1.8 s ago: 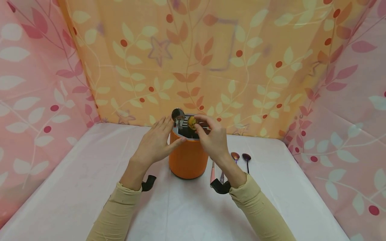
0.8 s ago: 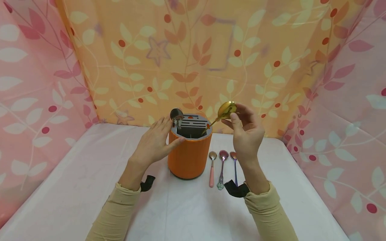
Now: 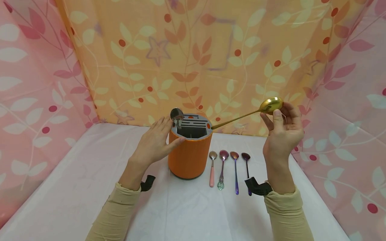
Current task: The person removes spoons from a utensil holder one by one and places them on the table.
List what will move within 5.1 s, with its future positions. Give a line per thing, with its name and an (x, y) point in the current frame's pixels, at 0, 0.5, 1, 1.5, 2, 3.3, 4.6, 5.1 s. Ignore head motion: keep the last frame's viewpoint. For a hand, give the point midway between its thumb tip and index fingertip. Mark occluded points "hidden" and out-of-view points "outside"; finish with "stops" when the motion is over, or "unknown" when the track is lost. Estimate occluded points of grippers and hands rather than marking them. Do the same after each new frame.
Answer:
gold spoon: (249, 114) (264, 126) (261, 154) (262, 167) (260, 171) (258, 174) (256, 164) (256, 164)
right hand: (278, 104) (287, 112) (270, 133) (265, 142) (261, 148) (262, 157) (240, 125) (208, 119)

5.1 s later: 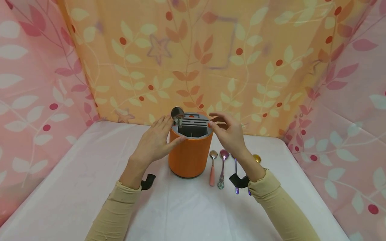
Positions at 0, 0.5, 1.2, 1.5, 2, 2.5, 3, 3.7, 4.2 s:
silver spoon with dark handle: (179, 120) (179, 120) (180, 119) (188, 117) (192, 121) (195, 121) (194, 122) (201, 116) (214, 112)
right hand: (209, 119) (185, 113) (177, 109) (178, 110) (190, 111) (199, 112) (199, 112) (213, 103) (235, 97)

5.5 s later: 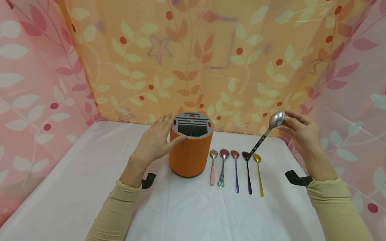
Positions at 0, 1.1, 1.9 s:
silver spoon with dark handle: (265, 135) (272, 170) (270, 174)
right hand: (285, 115) (273, 146) (271, 153)

